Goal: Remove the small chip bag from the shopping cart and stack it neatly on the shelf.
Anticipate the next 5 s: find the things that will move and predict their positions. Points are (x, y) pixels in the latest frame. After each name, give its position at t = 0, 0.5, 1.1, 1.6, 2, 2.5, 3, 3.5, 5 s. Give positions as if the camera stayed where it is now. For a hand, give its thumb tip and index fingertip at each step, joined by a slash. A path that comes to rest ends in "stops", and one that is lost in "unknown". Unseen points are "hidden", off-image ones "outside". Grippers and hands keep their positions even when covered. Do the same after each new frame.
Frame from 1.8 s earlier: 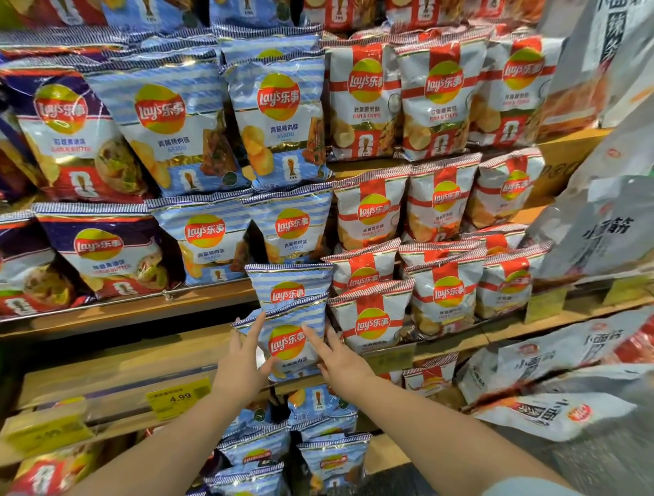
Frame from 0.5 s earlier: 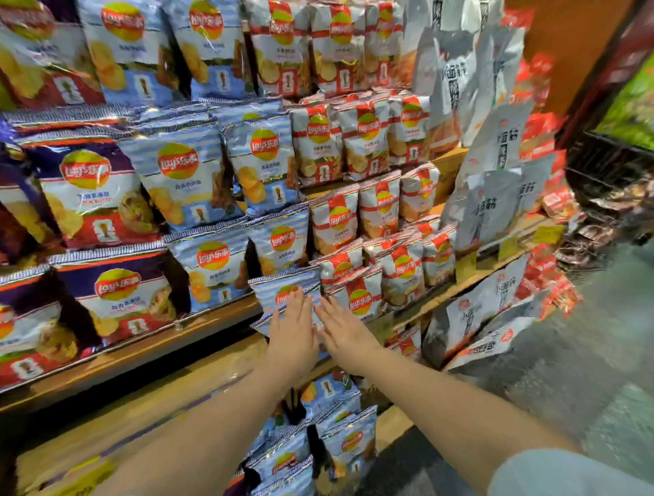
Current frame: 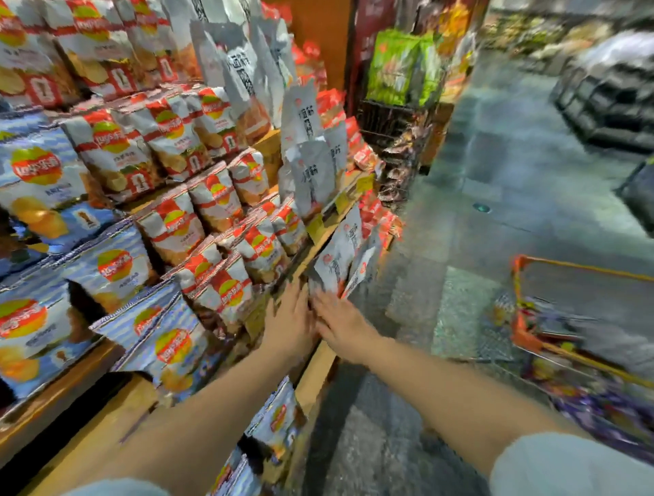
light blue striped Lay's chip bag: hidden (572, 333) (572, 333) (572, 333) (572, 333) (572, 333) (570, 339) (578, 336) (574, 232)
left hand: (313, 311)/(305, 278) (559, 342)/(551, 305) outside (641, 312)/(641, 300) (581, 338)/(587, 306) (616, 365)/(603, 335) (552, 368)/(566, 326) (573, 348)/(582, 321) (586, 267)/(630, 173)
right hand: (316, 318)/(313, 291) (551, 349)/(546, 317) outside (647, 323)/(632, 313) (604, 337)/(595, 319) (592, 349)/(590, 327) (576, 352)/(596, 330) (581, 347)/(600, 325) (627, 236)/outside

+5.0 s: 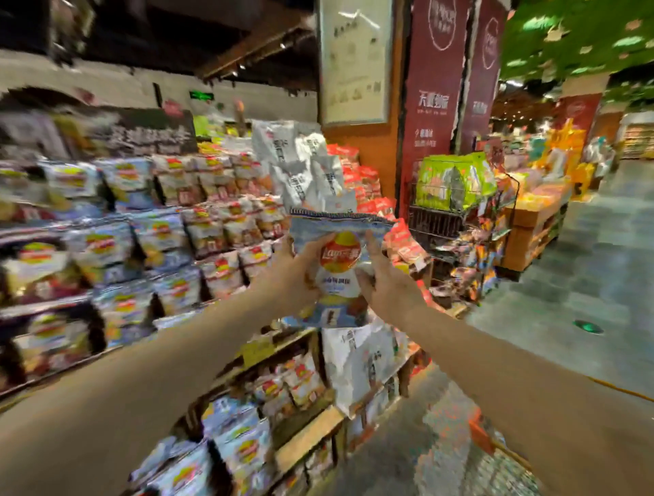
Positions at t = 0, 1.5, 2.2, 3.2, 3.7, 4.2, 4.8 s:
light blue striped Lay's chip bag: (337, 266) (107, 292) (94, 345) (118, 359) (116, 360) stops
left hand: (324, 282)/(330, 226) (100, 310)/(84, 267) (82, 351)/(75, 325) (104, 367)/(103, 347) (104, 369)/(106, 353) (94, 395)/(100, 352) (105, 359)/(99, 350)
right hand: (357, 267)/(373, 225) (128, 295)/(117, 266) (110, 348)/(106, 323) (119, 363)/(134, 340) (128, 362)/(134, 339) (115, 362)/(130, 346) (115, 368)/(131, 347)

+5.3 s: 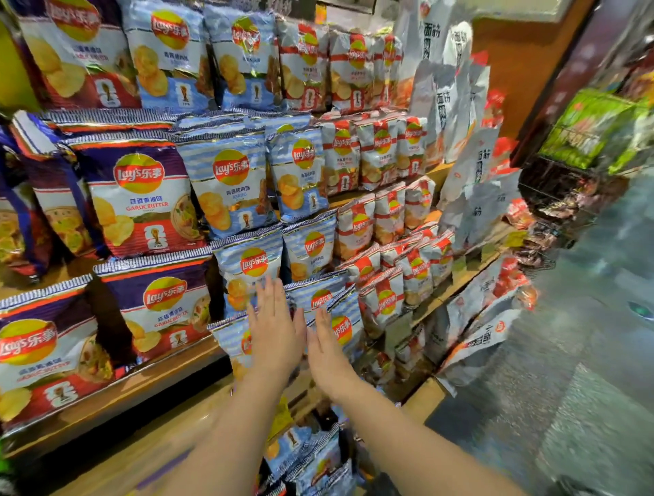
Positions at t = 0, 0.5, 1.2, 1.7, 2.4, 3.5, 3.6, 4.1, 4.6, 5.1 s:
left hand: (297, 301)/(272, 273) (541, 369)/(530, 323) outside outside outside outside outside outside outside outside
right hand: (305, 327)/(316, 302) (550, 381)/(553, 351) outside outside outside outside outside outside outside outside

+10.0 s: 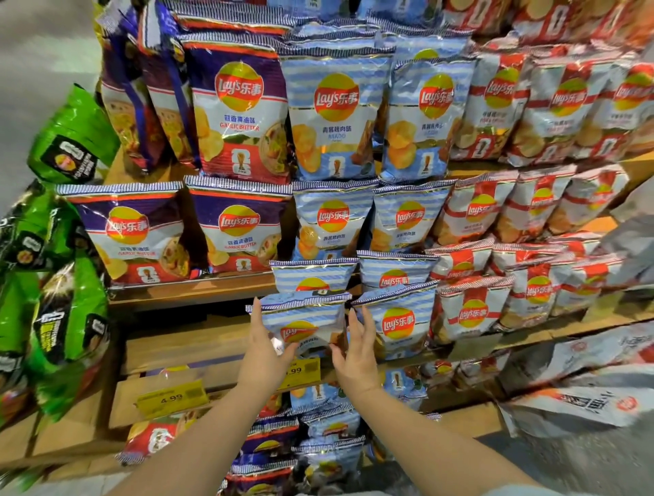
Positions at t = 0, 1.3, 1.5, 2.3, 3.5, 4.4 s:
light blue striped Lay's chip bag: (299, 327) (311, 329) (311, 330) (311, 336) (313, 328) (290, 363)
left hand: (296, 339)/(250, 293) (267, 377)/(286, 331) (259, 376)/(275, 337) (276, 369)/(280, 351) (309, 341)/(312, 302) (401, 359)/(406, 313)
right hand: (326, 345)/(344, 299) (301, 354)/(349, 326) (303, 350)/(352, 330) (302, 343)/(357, 315) (324, 334)/(339, 304) (411, 375)/(435, 347)

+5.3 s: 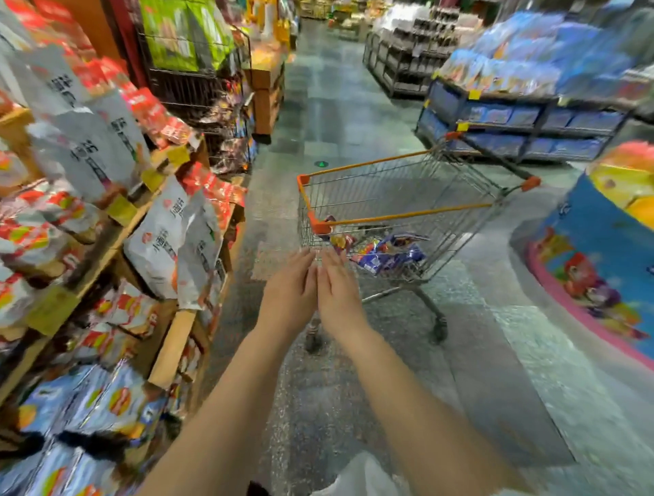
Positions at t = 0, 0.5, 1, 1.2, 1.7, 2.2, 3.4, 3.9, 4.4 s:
purple garlic butter Lay's chip bag: (342, 243) (342, 243) (342, 243) (342, 243) (342, 243) (337, 239) (329, 210) (305, 163) (189, 173)
left hand: (313, 265)/(314, 246) (398, 238)/(397, 228) (391, 180)/(387, 170) (384, 184)/(380, 174) (371, 180)/(354, 174) (353, 228)/(335, 218) (357, 202)/(339, 179) (337, 165)/(319, 129) (251, 188)/(210, 127)
right hand: (319, 265)/(321, 247) (400, 240)/(405, 228) (395, 183)/(400, 168) (388, 184)/(392, 168) (370, 182)/(364, 174) (364, 205)/(353, 201) (354, 189)/(346, 178) (336, 146)/(328, 128) (253, 154)/(229, 121)

